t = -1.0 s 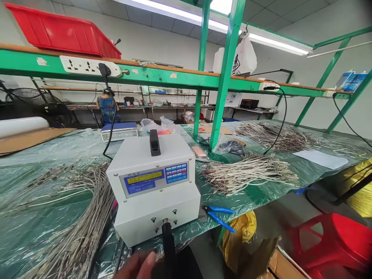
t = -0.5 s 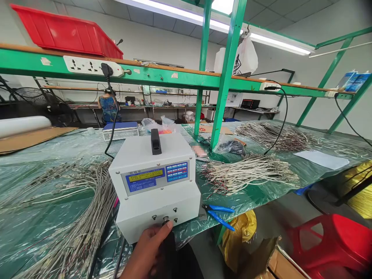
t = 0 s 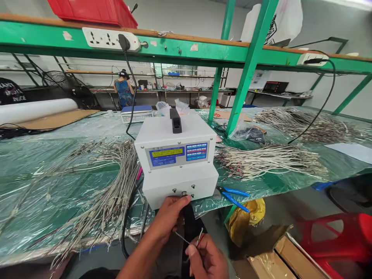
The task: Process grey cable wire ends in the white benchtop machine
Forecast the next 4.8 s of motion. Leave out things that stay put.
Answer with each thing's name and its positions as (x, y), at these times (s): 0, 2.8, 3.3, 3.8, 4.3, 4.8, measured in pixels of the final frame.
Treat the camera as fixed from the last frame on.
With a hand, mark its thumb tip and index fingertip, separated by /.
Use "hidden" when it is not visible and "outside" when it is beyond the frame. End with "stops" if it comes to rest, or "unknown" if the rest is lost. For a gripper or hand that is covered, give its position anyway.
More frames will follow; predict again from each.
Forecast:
grey cable with exposed wire ends: (194, 247) outside outside (202, 272) (197, 250) (197, 239)
left hand: (191, 195)/(181, 211) outside/(208, 269) (198, 268)/outside (169, 217)/(165, 226) (193, 200)/(182, 217) (193, 200)/(183, 216)

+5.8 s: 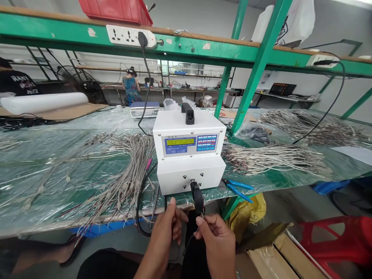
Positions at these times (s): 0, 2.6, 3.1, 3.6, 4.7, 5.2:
grey cable with exposed wire ends: (202, 218) (205, 265) (205, 262) (206, 258) (202, 247) (200, 242)
left hand: (173, 197)/(186, 220) (197, 239)/(193, 257) unknown

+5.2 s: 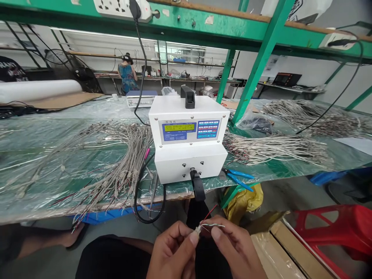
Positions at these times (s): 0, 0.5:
grey cable with exposed wire ends: (199, 229) (203, 239)
right hand: (212, 229)/(202, 225) (207, 220)/(200, 235)

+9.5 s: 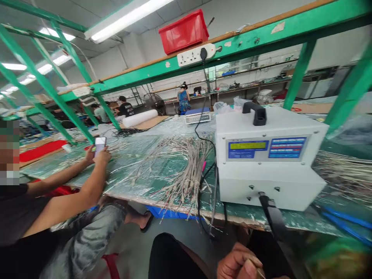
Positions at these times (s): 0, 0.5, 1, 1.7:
grey cable with exposed wire ends: hidden (306, 267) (291, 245) (285, 246)

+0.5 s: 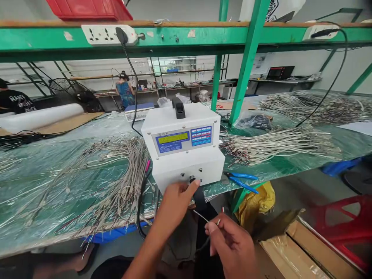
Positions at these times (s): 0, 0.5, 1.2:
grey cable with exposed wire ends: (213, 227) (207, 215) (205, 217)
left hand: (199, 183)/(188, 201) (200, 181)/(192, 194) (176, 210)/(188, 227)
right hand: (210, 223)/(210, 241) (202, 211)/(203, 227) (200, 217)/(201, 224)

